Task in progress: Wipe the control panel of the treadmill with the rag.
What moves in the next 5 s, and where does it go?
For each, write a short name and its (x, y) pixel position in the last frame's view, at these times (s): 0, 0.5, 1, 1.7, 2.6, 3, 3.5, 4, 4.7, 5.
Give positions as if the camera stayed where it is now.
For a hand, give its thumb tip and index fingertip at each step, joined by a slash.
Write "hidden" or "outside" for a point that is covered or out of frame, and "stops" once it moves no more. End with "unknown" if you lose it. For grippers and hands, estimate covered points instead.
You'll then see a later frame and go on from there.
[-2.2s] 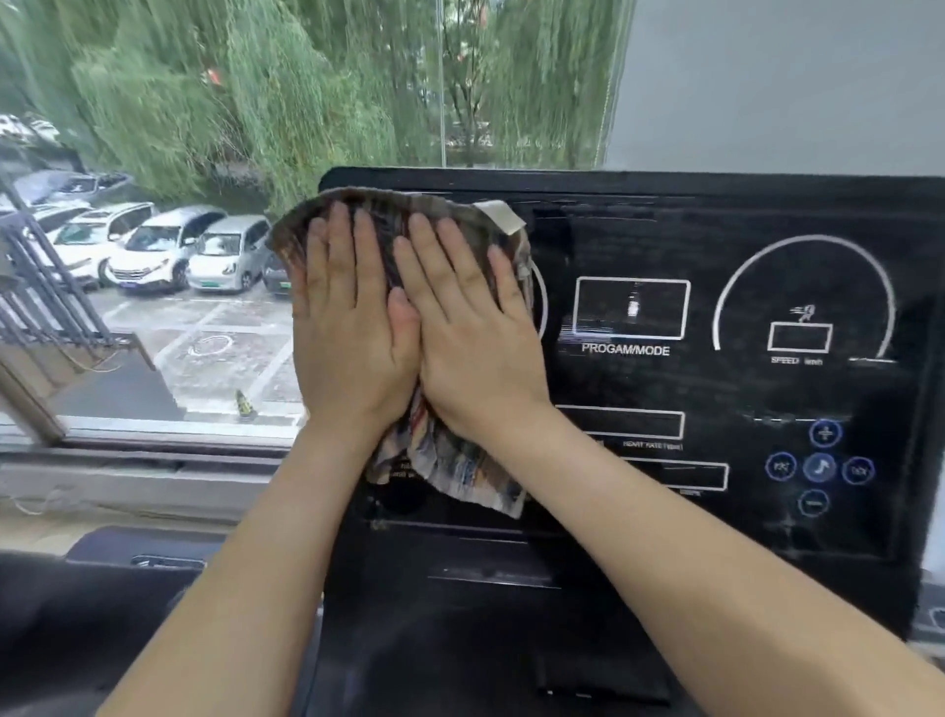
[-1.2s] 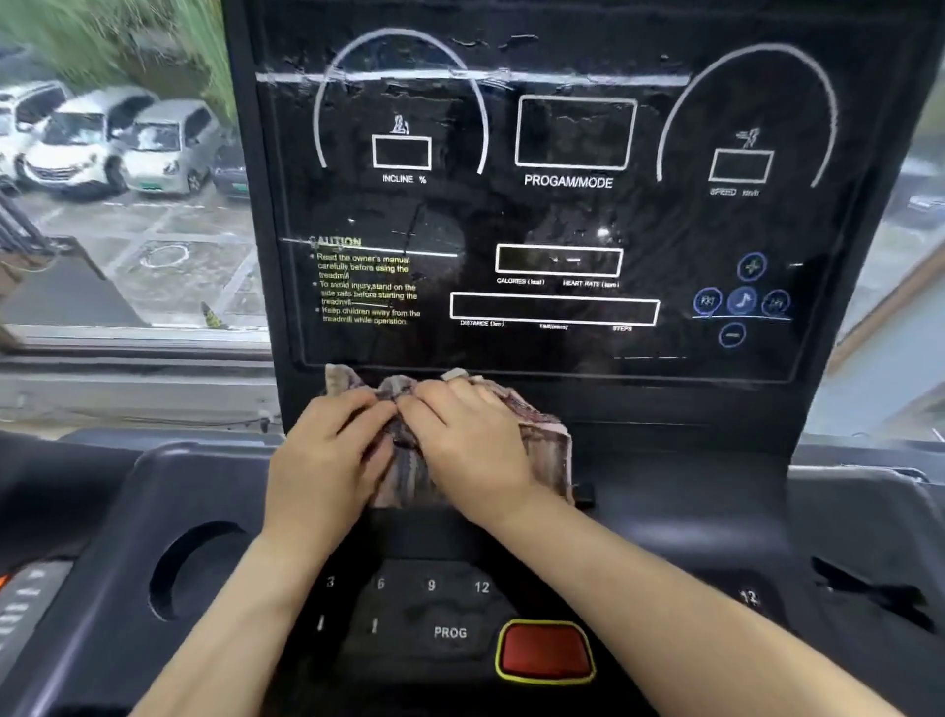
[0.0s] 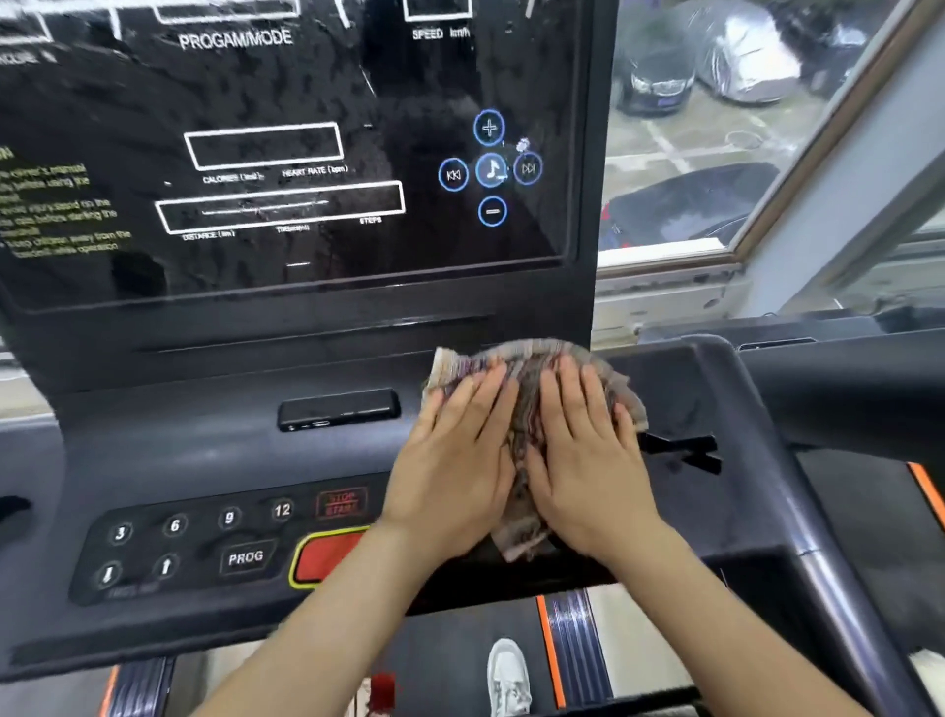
striped multicolored rag: (529, 429) (454, 498) (359, 528) (137, 586) (144, 472) (355, 458) (277, 459) (462, 450) (467, 359) (323, 367)
left hand: (502, 446)/(498, 384) (430, 566)/(435, 496) (334, 562)/(326, 507) (96, 634)/(103, 566) (108, 496)/(108, 445) (317, 449)/(333, 414) (253, 475)/(262, 413) (422, 492)/(438, 427) (436, 346)/(444, 326) (272, 357)/(280, 343)
right hand: (533, 442)/(550, 373) (460, 566)/(472, 488) (369, 579)/(365, 504) (113, 659)/(131, 552) (121, 441)/(131, 426) (368, 424)/(369, 400) (281, 439)/(278, 434) (440, 471)/(470, 398) (463, 322)/(464, 304) (298, 331)/(306, 338)

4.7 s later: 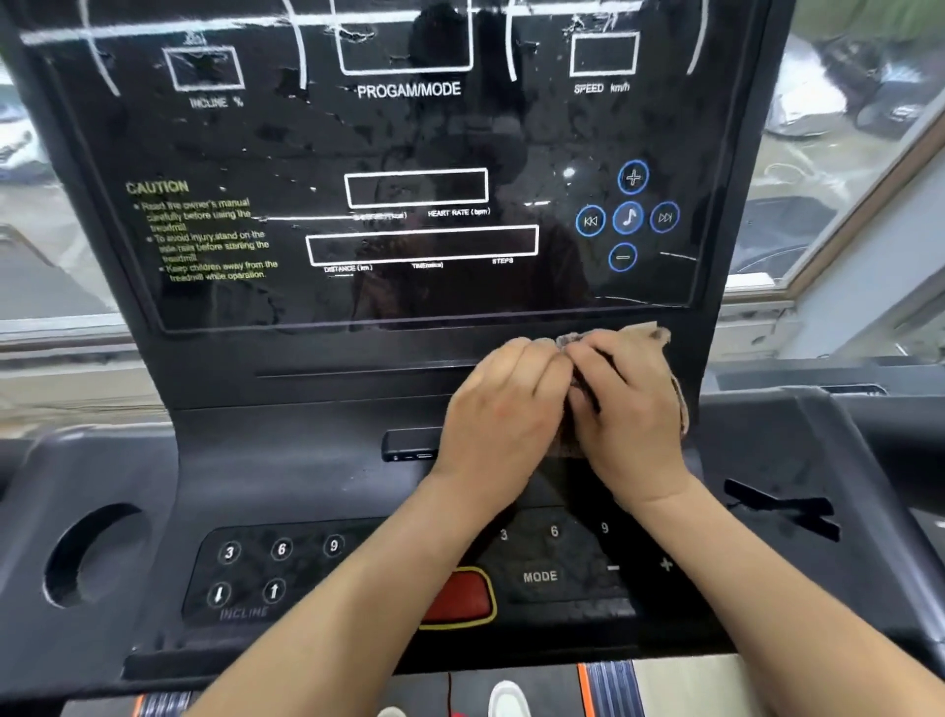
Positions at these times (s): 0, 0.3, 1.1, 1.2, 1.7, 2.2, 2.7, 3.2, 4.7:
striped multicolored rag: (576, 396) (433, 395) (482, 306) (452, 261) (366, 259) (184, 294) (66, 36) outside (700, 36)
left hand: (545, 381)/(553, 361) (383, 382)/(391, 369) (425, 257)/(448, 244) (385, 210)/(412, 183) (330, 290)/(312, 213) (95, 274)/(163, 260) outside/(31, 63) outside (684, 88)/outside
right hand: (575, 359)/(573, 340) (412, 358)/(415, 365) (528, 245)/(501, 231) (485, 221)/(471, 168) (340, 284)/(346, 171) (159, 290)/(97, 252) outside outside outside

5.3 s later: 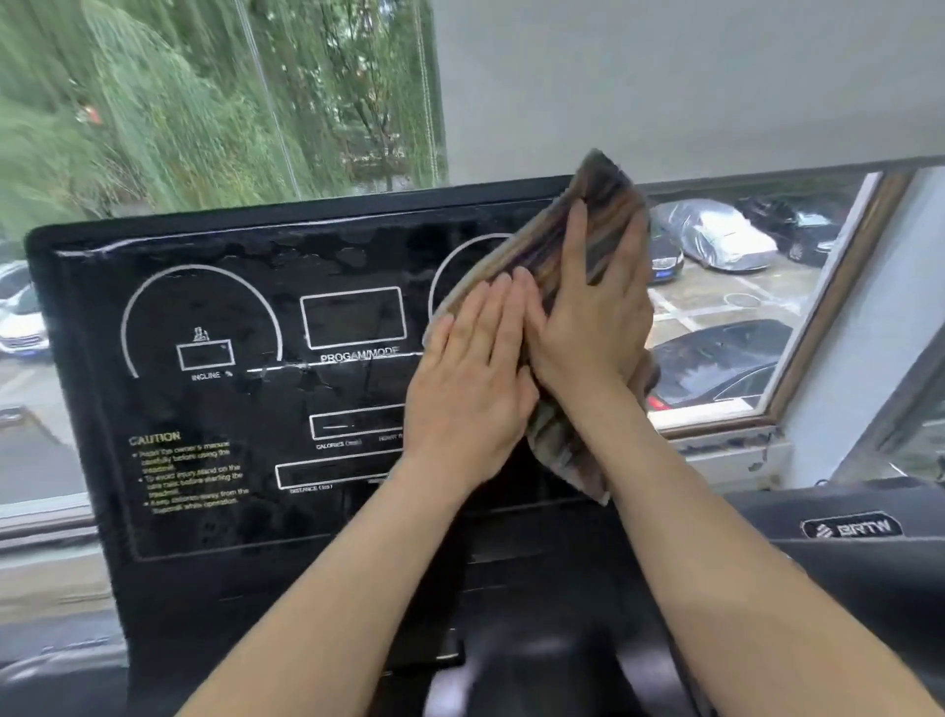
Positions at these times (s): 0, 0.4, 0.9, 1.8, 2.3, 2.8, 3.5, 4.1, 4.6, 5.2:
striped multicolored rag: (546, 318) (430, 370) (349, 398) (171, 524) outside outside outside outside (678, 688) outside
left hand: (523, 367)/(507, 289) (405, 437)/(368, 352) (279, 441)/(269, 369) (73, 590)/(104, 549) outside outside outside outside/(602, 697) (632, 665)/(619, 601) outside/(358, 681)
right hand: (535, 268)/(590, 207) (390, 348)/(367, 301) (288, 368)/(316, 305) (87, 547)/(132, 516) outside outside outside outside/(647, 652) (620, 626)/(652, 534) (408, 700)/(372, 658)

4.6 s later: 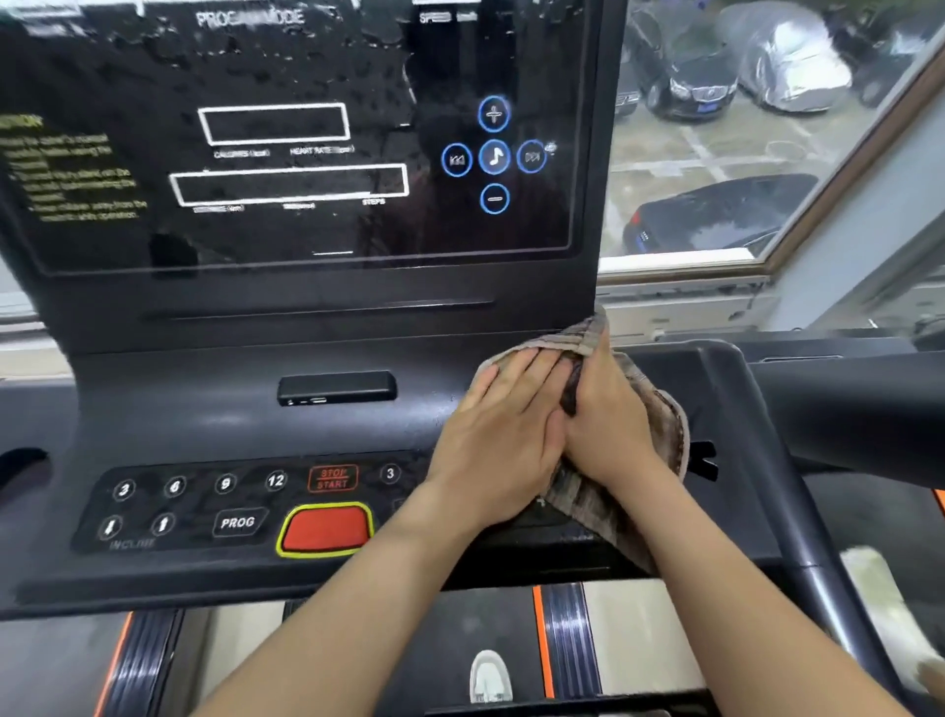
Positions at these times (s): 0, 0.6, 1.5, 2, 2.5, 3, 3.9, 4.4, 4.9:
striped multicolored rag: (591, 436) (397, 444) (249, 393) (433, 375) (490, 255) (455, 7) (144, 48) (74, 316) (103, 348)
left hand: (551, 413)/(553, 367) (285, 470)/(291, 408) (154, 349)/(147, 308) (401, 337)/(399, 313) (456, 197)/(468, 199) outside (88, 181)/(68, 136) (14, 361)/outside outside/(15, 258)
right hand: (550, 388)/(601, 311) (337, 425)/(307, 393) (154, 318)/(172, 321) (440, 324)/(430, 297) (497, 235)/(497, 166) outside outside (18, 352)/(1, 333) (26, 312)/(53, 308)

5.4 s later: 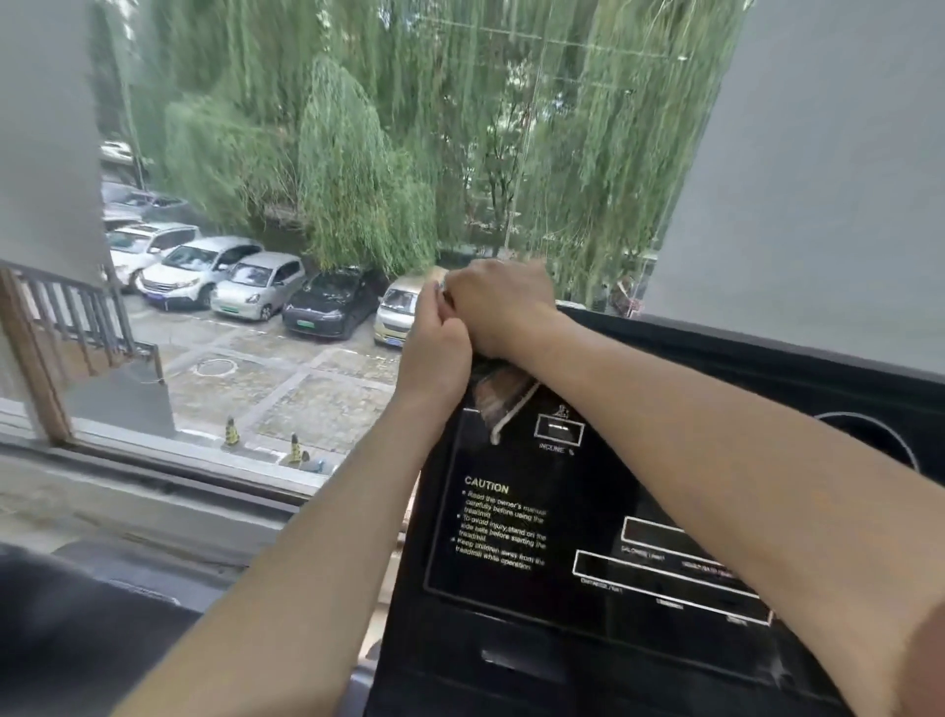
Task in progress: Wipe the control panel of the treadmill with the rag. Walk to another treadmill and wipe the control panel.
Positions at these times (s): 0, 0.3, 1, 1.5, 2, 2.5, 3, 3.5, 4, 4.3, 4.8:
striped multicolored rag: (499, 381) (606, 367) (934, 466) outside outside outside outside outside outside hidden hidden
left hand: (456, 331)/(451, 280) (581, 280)/(579, 288) outside/(919, 352) outside/(909, 681) outside outside outside outside unknown
right hand: (441, 287)/(462, 307) (579, 287)/(590, 316) (932, 365)/(926, 390) (908, 687)/(870, 673) outside outside outside outside outside unknown

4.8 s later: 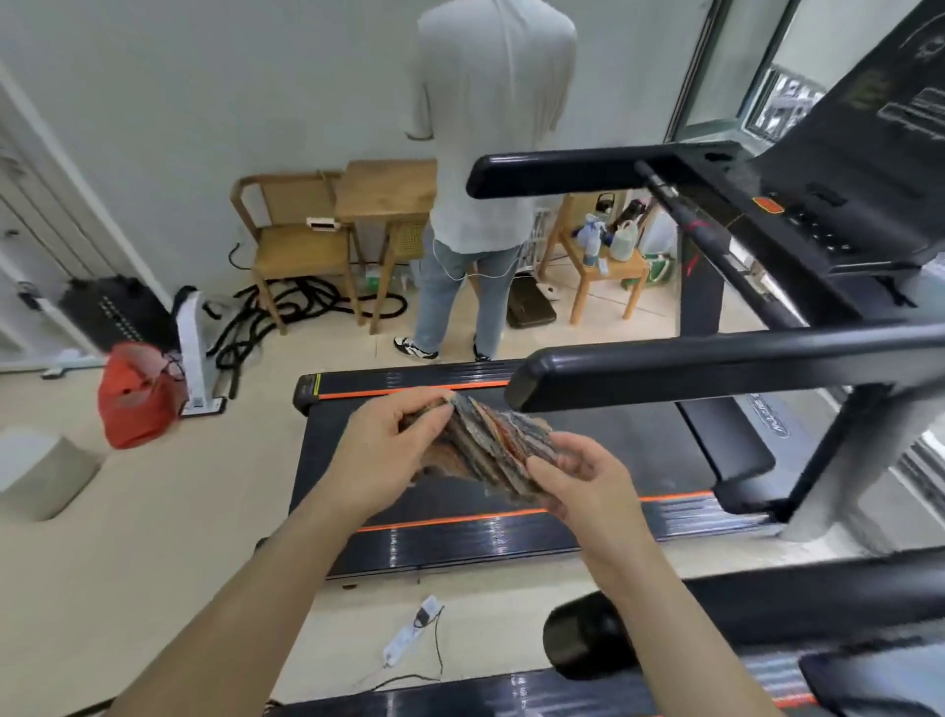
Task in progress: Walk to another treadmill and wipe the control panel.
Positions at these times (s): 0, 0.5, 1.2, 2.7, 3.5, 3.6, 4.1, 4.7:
striped multicolored rag: (484, 446) (425, 343) (472, 216) (706, 137) (713, 177) (726, 175) (732, 191) (740, 178)
left hand: (445, 403)/(470, 404) (393, 263)/(416, 264) (434, 200)/(437, 209) (698, 105)/(700, 101) (739, 158)/(750, 158) (752, 157)/(760, 150) (749, 193)/(755, 191) (762, 172)/(774, 158)
right hand: (531, 461)/(540, 437) (436, 335)/(445, 326) (511, 209)/(523, 202) (755, 137)/(758, 123) (740, 162)/(753, 158) (750, 160)/(762, 156) (758, 186)/(765, 198) (759, 180)/(772, 171)

